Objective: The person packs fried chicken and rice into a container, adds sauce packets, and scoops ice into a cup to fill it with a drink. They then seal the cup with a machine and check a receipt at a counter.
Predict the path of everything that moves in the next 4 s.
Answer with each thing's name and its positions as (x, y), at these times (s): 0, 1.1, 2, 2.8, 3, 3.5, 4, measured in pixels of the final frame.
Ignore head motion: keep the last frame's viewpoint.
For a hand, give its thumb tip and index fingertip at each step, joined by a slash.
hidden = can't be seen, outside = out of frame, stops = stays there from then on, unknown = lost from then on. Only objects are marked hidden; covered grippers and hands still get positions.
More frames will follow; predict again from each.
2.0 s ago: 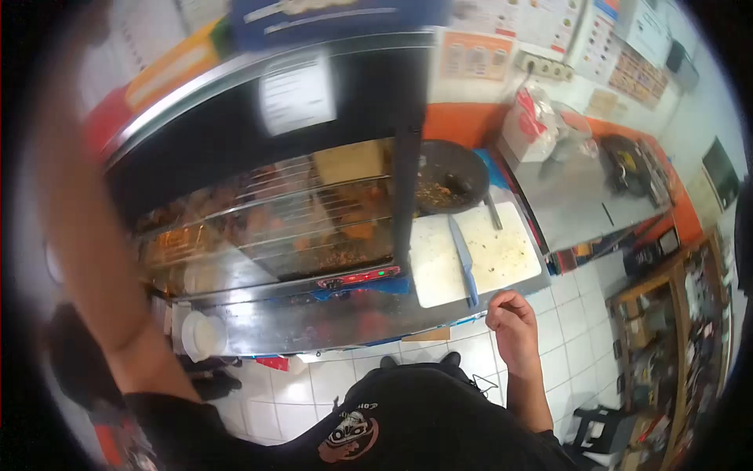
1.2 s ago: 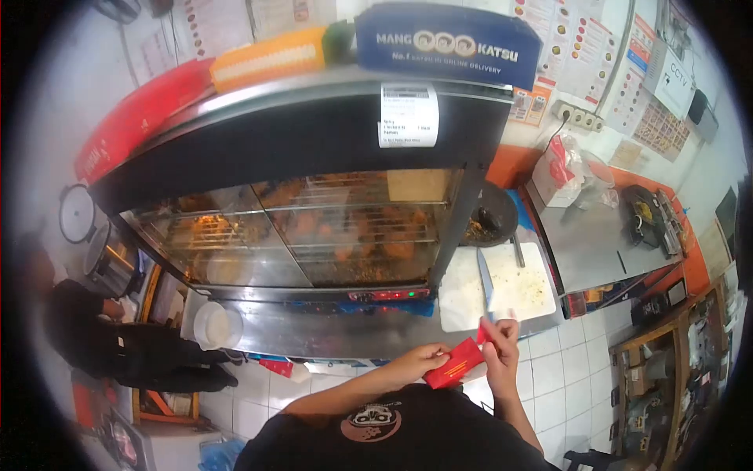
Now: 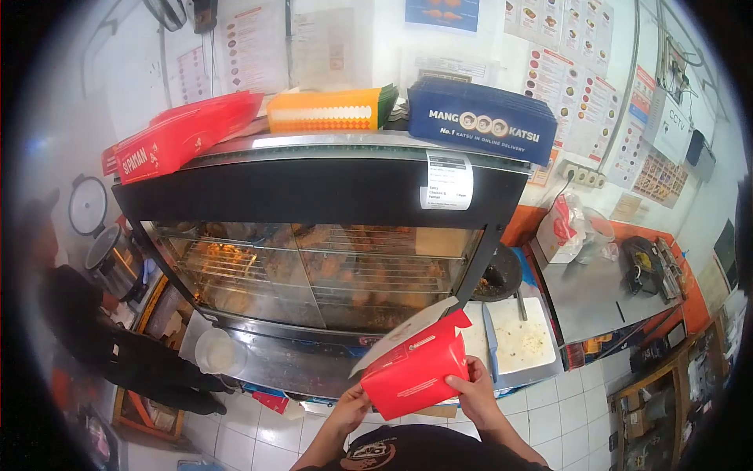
red and white takeaway box: (414, 371) (355, 383) (362, 405) (363, 385) (365, 386) (366, 380) (365, 375)
sliding glass door: (382, 277) (382, 277) (382, 277) (330, 278) (305, 280) (291, 280) (291, 280)
left hand: (365, 391)/(376, 379) (339, 356)/(344, 346) (350, 371)/(353, 353) (334, 385)/(333, 383) (334, 386)/(333, 376) (331, 376)/(340, 379) (328, 373)/(337, 376)
right hand: (448, 379)/(458, 356) (366, 395)/(372, 386) (380, 383)/(384, 361) (365, 333)/(376, 316) (364, 338)/(374, 314) (345, 301)/(364, 302) (369, 310)/(373, 315)

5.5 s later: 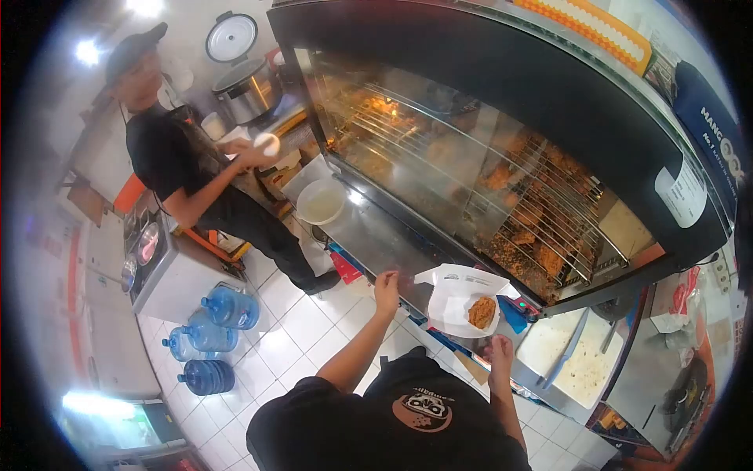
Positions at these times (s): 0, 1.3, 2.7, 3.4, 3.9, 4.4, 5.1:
red and white takeaway box: (464, 301) (459, 296) (577, 396) (663, 398) (679, 380) (669, 390) (667, 393)
white paper receipt: (681, 193) (681, 193) hidden hidden (667, 415) stops
fried chicken piece: (481, 312) (472, 308) (580, 406) (659, 409) (677, 387) (667, 392) (666, 394)
wrapped white rice ball: (267, 145) (446, 297) (556, 397) (662, 402) (678, 385) (669, 394) (671, 393)
left hand: (395, 274)/(396, 273) (425, 296)/(430, 287) (557, 413)/(565, 394) (662, 404)/(662, 394) (678, 388)/(679, 379) (670, 399)/(668, 392) (673, 395)/(672, 385)
right hand: (496, 337)/(496, 335) (474, 329)/(477, 325) unknown

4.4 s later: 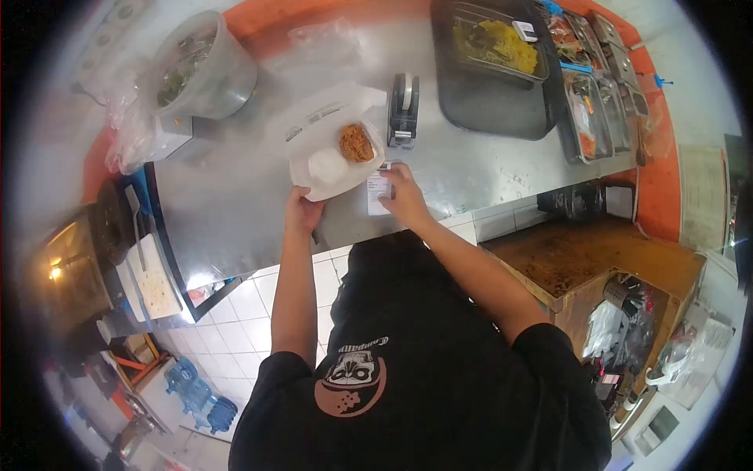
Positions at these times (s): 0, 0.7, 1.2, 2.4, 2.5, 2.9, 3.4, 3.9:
wrapped white rice ball: (327, 165) (327, 161) hidden (401, 135) (401, 135) (401, 135) (401, 135) hidden
small clear sauce bag: hidden hidden hidden (589, 121) (590, 121) (601, 118) (606, 113) (603, 98)
pack of clear plastic bags: hidden hidden (595, 114) (590, 125) (591, 126) (595, 122) (605, 129) (596, 126)
left hand: (306, 189)/(311, 168) (297, 182)/(289, 163) (344, 148)/(340, 127) (597, 144)/(596, 136) (597, 143)/(595, 136) (598, 143)/(599, 132) (609, 112)/(609, 107) (604, 101)/(604, 99)
right hand: (384, 198)/(384, 175) (418, 182)/(419, 170) (574, 177)/(580, 171) (586, 114)/(585, 114) (587, 115)/(587, 115) (595, 104)/(594, 106) (608, 120)/(604, 116) (617, 30)/(615, 26)

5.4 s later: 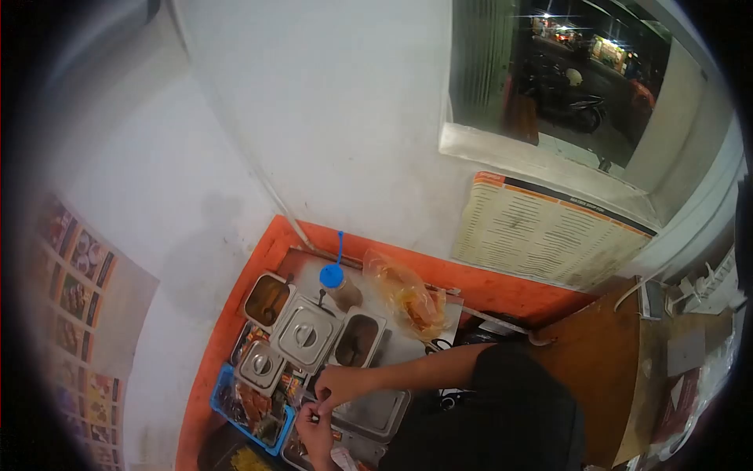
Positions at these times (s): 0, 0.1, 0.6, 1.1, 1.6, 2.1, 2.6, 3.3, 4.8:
small clear sauce bag: (313, 406) (316, 402) (330, 405) (314, 390) (310, 403) (287, 415) (286, 422) (290, 417) (237, 312)
small sauce ladle: (273, 306) (273, 306) (273, 306) (273, 306) (273, 306) (271, 302) (266, 303) (268, 310) (248, 302)
left hand: (325, 405)/(322, 410) (330, 405)/(328, 411) (333, 407)/(324, 414) (320, 392)/(296, 378) (324, 405)/(300, 386) (305, 415)/(269, 404) (303, 423)/(267, 412) (306, 418)/(269, 406) (252, 311)/(220, 302)
right hand: (323, 405)/(327, 400) (328, 404)/(332, 400) (339, 408)/(345, 402) (315, 383)/(321, 376) (308, 394)/(310, 386) (277, 296)/(293, 289) (264, 284)/(266, 286) (269, 301)/(271, 303) (269, 294)/(267, 294)

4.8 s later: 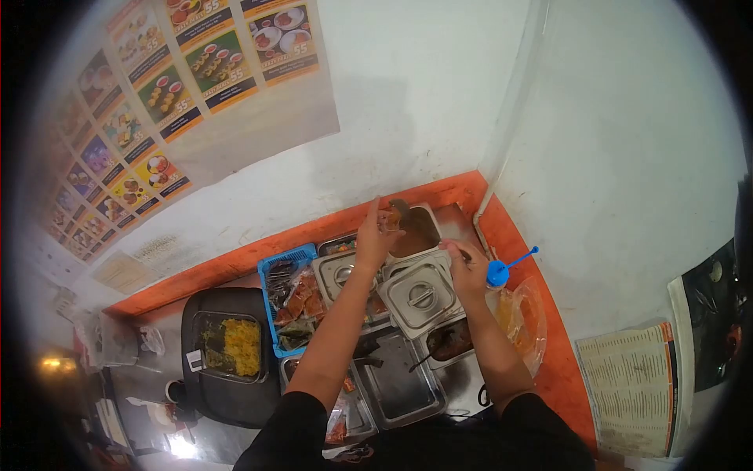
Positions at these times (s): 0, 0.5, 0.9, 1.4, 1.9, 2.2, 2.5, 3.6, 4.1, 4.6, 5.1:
small clear sauce bag: (387, 221) (379, 221) (362, 217) (370, 220) (386, 219) (388, 218) (384, 220) outside outside outside (163, 429)
small sauce ladle: (424, 230) (423, 233) (407, 240) (423, 218) (424, 220) (424, 223) (425, 222) hidden hidden hidden hidden
left hand: (403, 234)/(377, 198) (395, 228)/(367, 195) (377, 225)/(348, 192) (385, 230)/(357, 195) (402, 229)/(372, 190) (401, 227)/(373, 189) (398, 229)/(368, 191) outside/(171, 468) outside outside outside
right hand: (452, 243)/(447, 239) (442, 230)/(436, 231) (411, 232)/(411, 233) (456, 227)/(449, 227) (459, 233)/(451, 231) (457, 237)/(450, 233) (452, 233)/(446, 231) (211, 463)/(207, 461) outside outside (162, 428)/(160, 424)

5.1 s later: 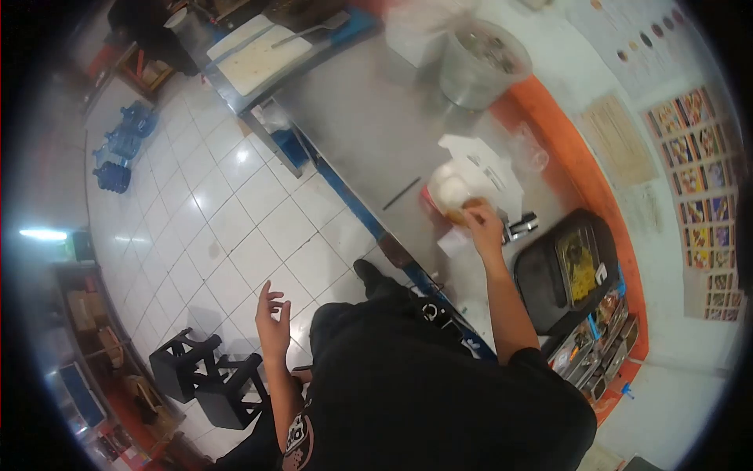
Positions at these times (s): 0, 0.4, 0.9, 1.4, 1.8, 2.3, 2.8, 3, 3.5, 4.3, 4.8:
left hand: (289, 304)/(272, 282) (206, 287)/(197, 276) (117, 309)/(113, 304) (185, 351)/(190, 351) (138, 331)/(144, 331) (83, 308)/(84, 309) (57, 292)/(58, 293) (41, 296)/(41, 296) (39, 292)/(38, 299) unknown
right hand: (467, 215)/(469, 210) (309, 146)/(312, 136) (148, 196)/(148, 192) (80, 242)/(80, 241) (67, 282)/(68, 282) (61, 234)/(63, 233) (48, 231)/(49, 231) (49, 228)/(50, 228) (51, 212)/(52, 211) (44, 214)/(45, 213) (42, 221)/(43, 220)

